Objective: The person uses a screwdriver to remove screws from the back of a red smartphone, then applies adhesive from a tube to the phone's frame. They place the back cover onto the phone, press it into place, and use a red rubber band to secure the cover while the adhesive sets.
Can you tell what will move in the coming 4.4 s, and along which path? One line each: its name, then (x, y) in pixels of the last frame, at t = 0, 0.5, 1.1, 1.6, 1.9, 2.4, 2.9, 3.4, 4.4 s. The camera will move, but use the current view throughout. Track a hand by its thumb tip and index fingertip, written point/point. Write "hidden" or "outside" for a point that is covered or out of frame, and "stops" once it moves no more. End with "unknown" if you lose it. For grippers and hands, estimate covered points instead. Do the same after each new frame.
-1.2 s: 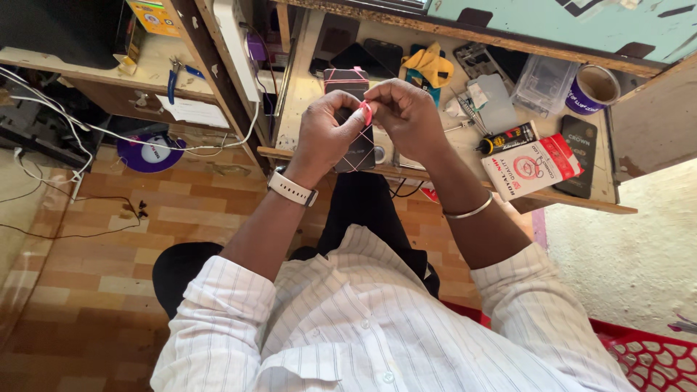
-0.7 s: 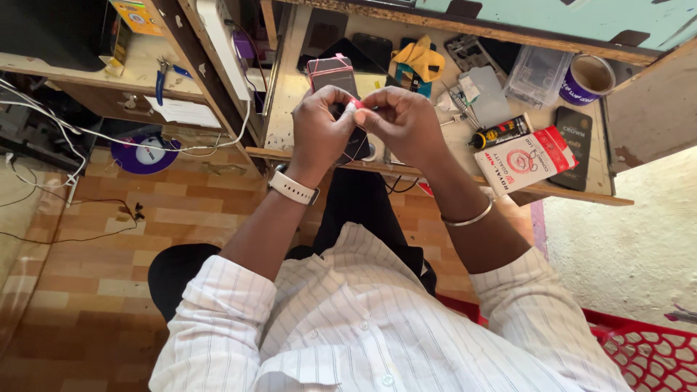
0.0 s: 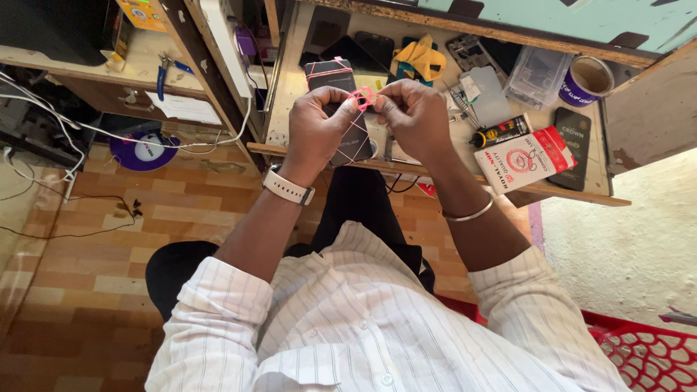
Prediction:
red smartphone with black screen: (339, 112) (319, 108) (328, 114) (333, 124) (333, 118) (336, 115) (326, 91) (346, 137) (324, 124)
red rubber band: (365, 98) (364, 92) (355, 110) (356, 112) (356, 94) (359, 98) (352, 110) (369, 125) (349, 126)
left hand: (355, 101)/(354, 106) (329, 90)/(332, 94) (342, 99)/(346, 103) (349, 108)/(351, 110) (354, 111)/(348, 88) (351, 105)/(350, 104) (333, 102)/(271, 43) (338, 173)/(347, 117) (319, 156)/(311, 97)
right hand: (378, 101)/(378, 101) (403, 90)/(401, 93) (361, 110)/(354, 85) (350, 109)/(346, 100) (357, 107)/(361, 99) (379, 105)/(361, 82) (363, 127)/(359, 115) (374, 152)/(371, 133) (366, 135)/(361, 131)

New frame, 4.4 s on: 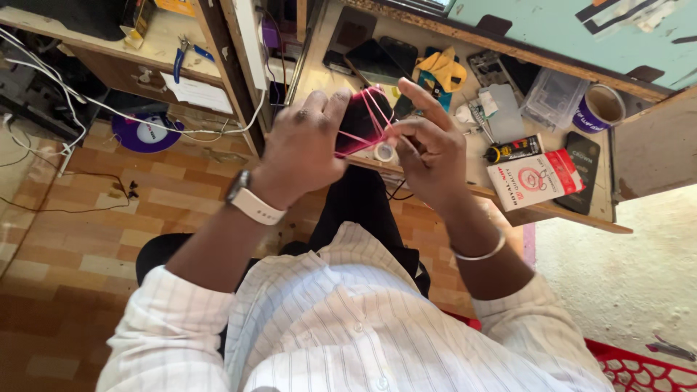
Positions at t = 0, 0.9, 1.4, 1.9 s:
red smartphone with black screen: (351, 122) (258, 177) (143, 207) (93, 271)
red rubber band: (378, 126) (279, 213) (176, 233) hidden
left hand: (342, 154)/(342, 93) (242, 175)/(255, 155) (113, 194)/(125, 177) (58, 256)/(82, 232)
right hand: (394, 137)/(390, 132) (302, 203)/(298, 191) unknown

